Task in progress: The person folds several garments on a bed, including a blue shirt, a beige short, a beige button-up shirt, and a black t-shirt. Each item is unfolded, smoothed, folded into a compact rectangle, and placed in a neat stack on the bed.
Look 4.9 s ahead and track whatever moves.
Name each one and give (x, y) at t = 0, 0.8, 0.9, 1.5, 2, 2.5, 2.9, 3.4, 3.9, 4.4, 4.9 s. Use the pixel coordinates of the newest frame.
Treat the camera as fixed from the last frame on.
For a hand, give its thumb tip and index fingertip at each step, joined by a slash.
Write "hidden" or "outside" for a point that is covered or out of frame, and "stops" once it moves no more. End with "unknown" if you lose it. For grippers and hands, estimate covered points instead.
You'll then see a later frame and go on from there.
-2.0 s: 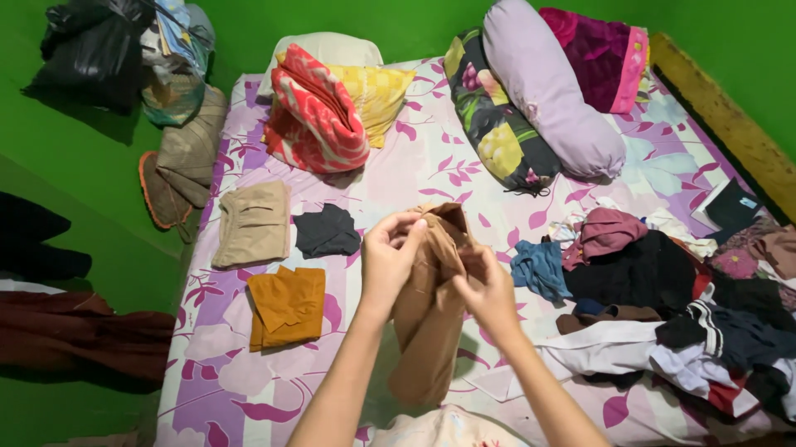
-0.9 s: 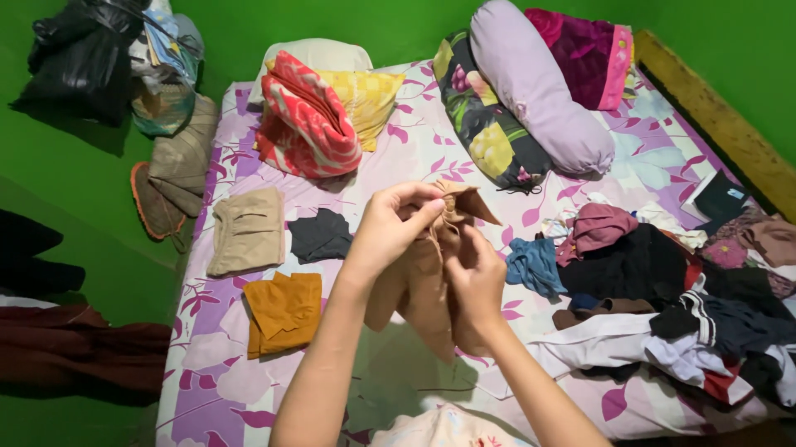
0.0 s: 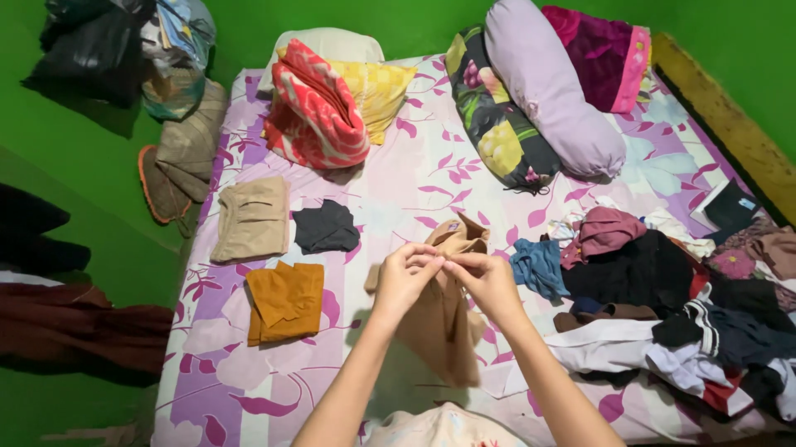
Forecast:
tan button-up shirt: (438, 308) (436, 318) (437, 318) (438, 306) (438, 305) (448, 310) (442, 297) (430, 298) (437, 327) (431, 313) (440, 313)
left hand: (441, 260)/(436, 253) (442, 264)/(439, 263) (441, 265)/(439, 265) (441, 263)/(438, 263) (443, 265)/(448, 262) (443, 260)/(442, 260) (441, 253)/(443, 249) (429, 232)/(431, 224) (442, 266)/(440, 267) (437, 243)/(435, 239) (444, 264)/(434, 254)
right hand: (450, 266)/(448, 260) (454, 265)/(454, 261) (452, 265)/(452, 261) (453, 268)/(450, 265) (451, 268)/(454, 260) (452, 265)/(455, 261) (459, 254)/(455, 253) (452, 279)/(453, 277) (452, 265)/(452, 262) (444, 269)/(446, 247) (460, 245)/(450, 240)

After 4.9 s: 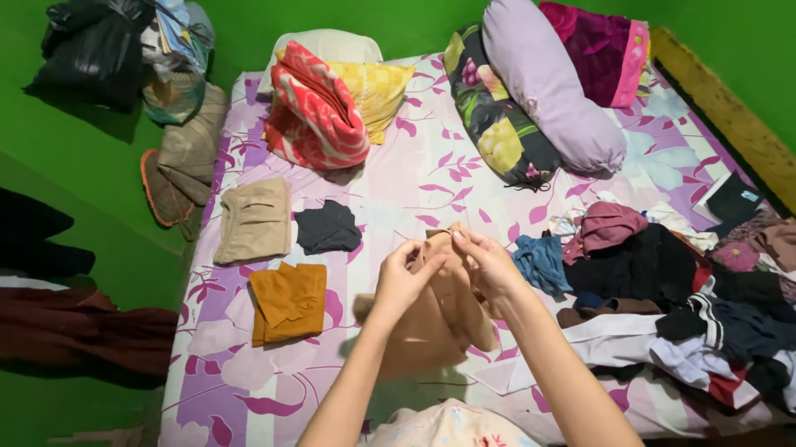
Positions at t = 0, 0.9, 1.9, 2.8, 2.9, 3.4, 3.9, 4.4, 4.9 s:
tan button-up shirt: (439, 308) (435, 301) (438, 325) (433, 316) (433, 316) (433, 333) (435, 329) (451, 333) (456, 321)
left hand: (442, 258)/(432, 249) (430, 258)/(436, 245) (440, 271)/(439, 272) (435, 267)/(427, 262) (433, 257)/(415, 251) (435, 258)/(437, 259) (382, 294)/(373, 287) (386, 336)/(376, 306) (402, 294)/(409, 297)
right hand: (458, 239)/(448, 235) (467, 256)/(462, 258) (448, 268)/(448, 269) (444, 271)/(442, 271) (445, 269)/(443, 270) (440, 261)/(447, 257) (455, 294)/(459, 293) (411, 361)/(420, 336) (418, 322)/(422, 319)

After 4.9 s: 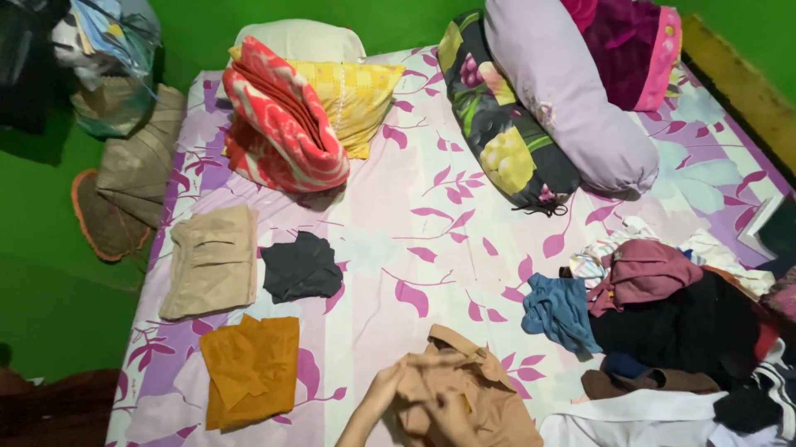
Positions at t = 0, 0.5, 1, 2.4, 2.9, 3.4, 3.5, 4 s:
tan button-up shirt: (470, 395) (477, 402) outside outside outside outside outside outside
left hand: (402, 362)/(410, 362) (452, 349)/(457, 343) (431, 367)/(403, 336) (510, 425)/(513, 410) (493, 388)/(507, 386) (474, 440)/(477, 414) (477, 434)/(482, 413) (499, 438)/(497, 410)
right hand: (423, 395)/(427, 389) (502, 367)/(486, 346) (497, 376)/(499, 387) (529, 324)/(519, 313) (517, 390)/(507, 384) (516, 425)/(514, 405) (522, 406)/(522, 393) (519, 395)/(526, 397)

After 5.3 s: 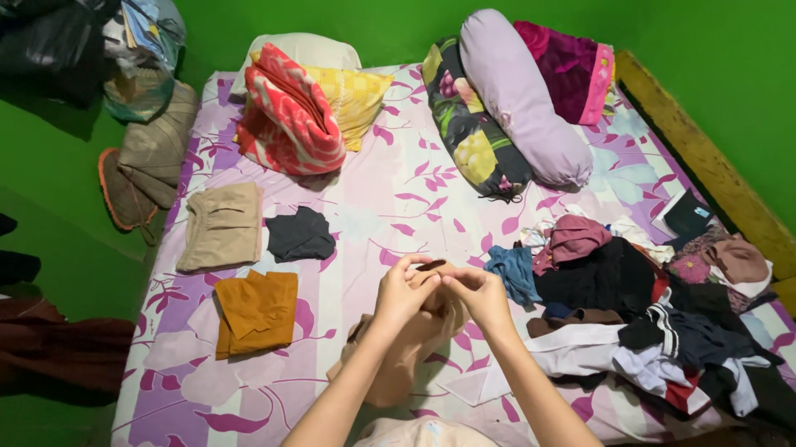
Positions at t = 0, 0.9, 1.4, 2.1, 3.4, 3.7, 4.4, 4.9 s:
tan button-up shirt: (410, 338) (416, 342) (418, 335) (416, 345) (429, 352) (409, 331) (429, 280) (420, 281)
left hand: (438, 279)/(428, 263) (435, 284)/(438, 270) (438, 279)/(433, 264) (429, 286)/(431, 261) (429, 278)/(435, 267) (430, 246)/(432, 240) (440, 202)/(438, 206) (401, 231)/(397, 216)
right hand: (447, 280)/(447, 277) (443, 288)/(444, 280) (449, 283)/(442, 279) (439, 288)/(441, 280) (443, 272)/(446, 265) (431, 280)/(453, 234) (478, 250)/(497, 225) (463, 233)/(454, 229)

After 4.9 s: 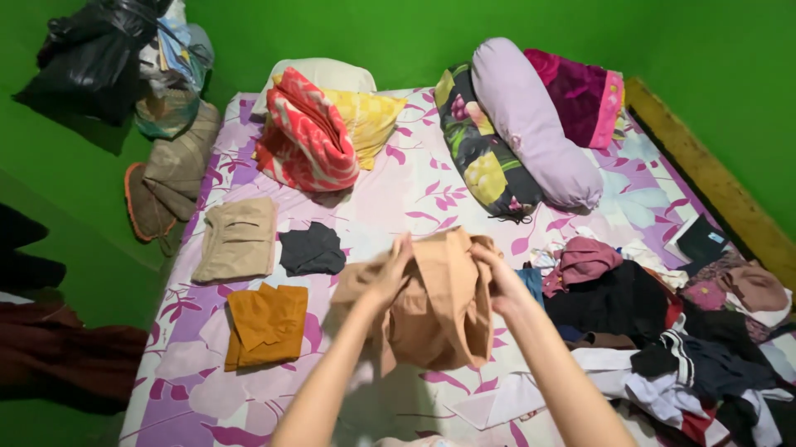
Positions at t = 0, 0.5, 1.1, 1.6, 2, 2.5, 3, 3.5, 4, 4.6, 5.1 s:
tan button-up shirt: (430, 298) (435, 301) (423, 258) (433, 194) (431, 195) (416, 236) (425, 231) (422, 206) (420, 202) (426, 197) (438, 210)
left hand: (412, 248)/(409, 234) (414, 243)/(422, 230) (347, 183)/(359, 169) (397, 140)/(408, 127) (426, 135)/(442, 118) (351, 120)/(370, 114) (337, 149)/(332, 152) (334, 153)/(333, 149) (331, 139)/(333, 120) (322, 137)/(331, 117) (334, 170)/(341, 158)
right hand: (473, 251)/(465, 247) (453, 287)/(453, 232) (516, 217)/(527, 214) (514, 170)/(534, 174) (475, 212)/(488, 192) (480, 213)/(476, 208) (509, 190)/(517, 168) (537, 148)/(534, 139) (542, 142)/(534, 123) (565, 128)/(557, 117) (580, 144)/(577, 144)

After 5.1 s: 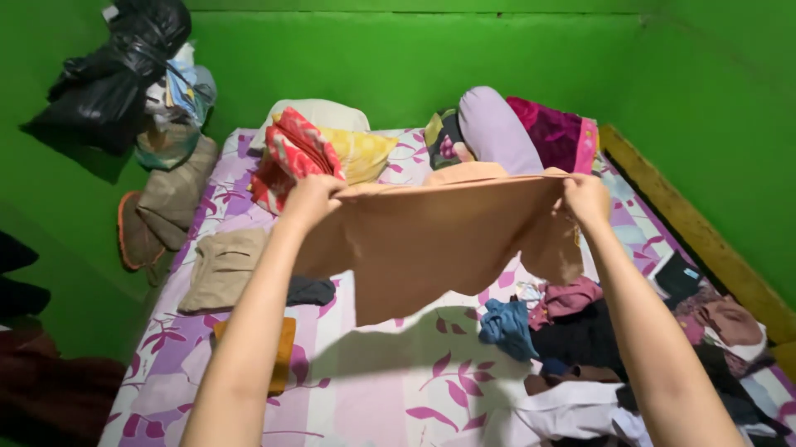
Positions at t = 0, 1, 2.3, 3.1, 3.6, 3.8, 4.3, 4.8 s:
tan button-up shirt: (435, 238) (381, 323) (361, 286) (380, 258) (385, 320) (381, 317) (390, 314) (392, 308)
left hand: (338, 200)/(345, 189) (296, 373)/(293, 377) (267, 238)/(271, 244) (281, 323)/(283, 327) (294, 425)/(290, 435) (301, 413)/(298, 417) (298, 385)/(305, 384) (311, 339)/(311, 340)
right hand: (566, 178)/(563, 178) (344, 235)/(354, 223) (481, 262)/(480, 263) (496, 292)/(496, 291) (503, 386)/(515, 380) (504, 384)/(504, 384) (505, 382)/(504, 375) (512, 371)/(505, 367)

